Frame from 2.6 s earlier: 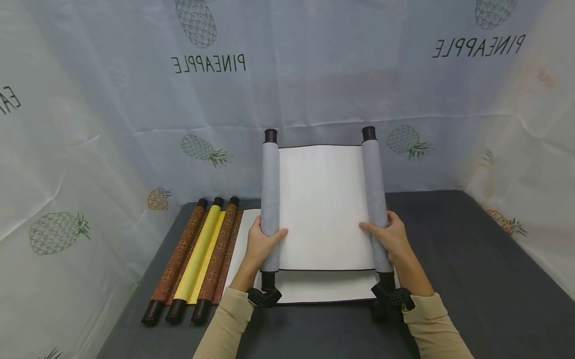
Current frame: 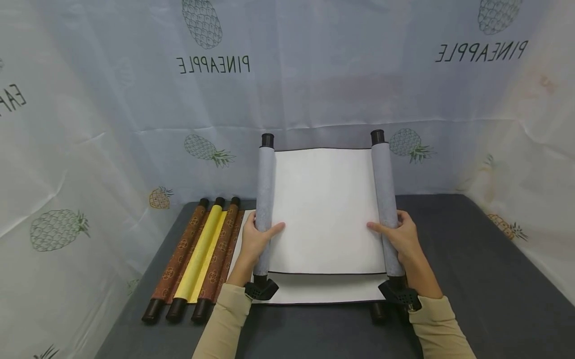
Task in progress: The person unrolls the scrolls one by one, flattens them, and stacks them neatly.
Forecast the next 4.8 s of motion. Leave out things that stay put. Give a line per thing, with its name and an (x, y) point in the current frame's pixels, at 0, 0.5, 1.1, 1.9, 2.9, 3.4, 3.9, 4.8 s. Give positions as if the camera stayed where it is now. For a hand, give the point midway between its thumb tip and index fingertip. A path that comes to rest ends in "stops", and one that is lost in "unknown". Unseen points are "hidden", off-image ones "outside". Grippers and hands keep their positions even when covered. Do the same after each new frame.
left hand: (271, 218) (262, 217) (259, 217) (250, 214) (248, 212) (247, 210) (240, 207) (241, 211)
right hand: (385, 219) (388, 221) (391, 221) (393, 220) (403, 218) stops

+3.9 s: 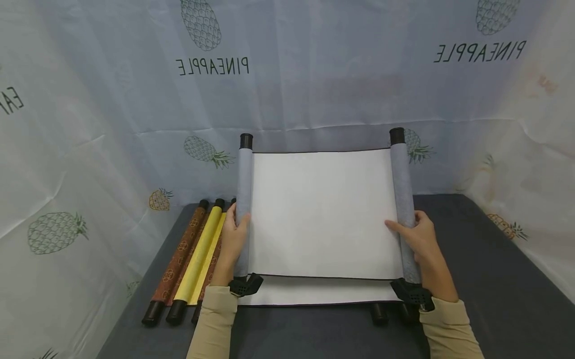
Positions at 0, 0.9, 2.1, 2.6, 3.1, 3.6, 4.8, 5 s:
left hand: (240, 209) (241, 213) (239, 213) (238, 213) (234, 211) (235, 212) (232, 218) (232, 217)
right hand: (403, 219) (404, 219) (413, 217) (418, 217) (420, 217) stops

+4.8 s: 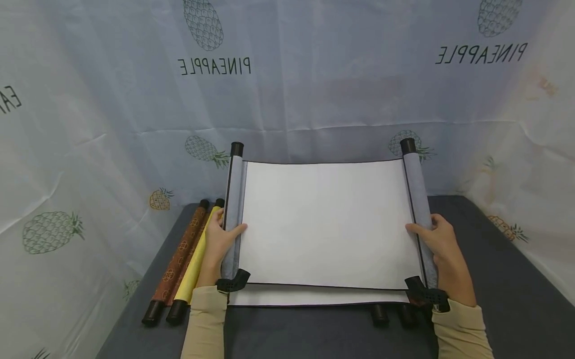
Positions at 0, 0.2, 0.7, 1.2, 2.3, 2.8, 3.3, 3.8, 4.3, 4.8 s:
gray scroll with white paper: (327, 224) (327, 224) (327, 225) (329, 226) (328, 225) (335, 226) (334, 232) (332, 238) (328, 245) (329, 250)
left hand: (233, 218) (233, 217) (231, 217) (228, 217) (224, 215) (232, 212) (231, 218) (233, 225) (230, 231) (232, 238)
right hand: (421, 223) (422, 222) (423, 222) (427, 222) (429, 222) (441, 220) (444, 223) (439, 227) (430, 232) (431, 239)

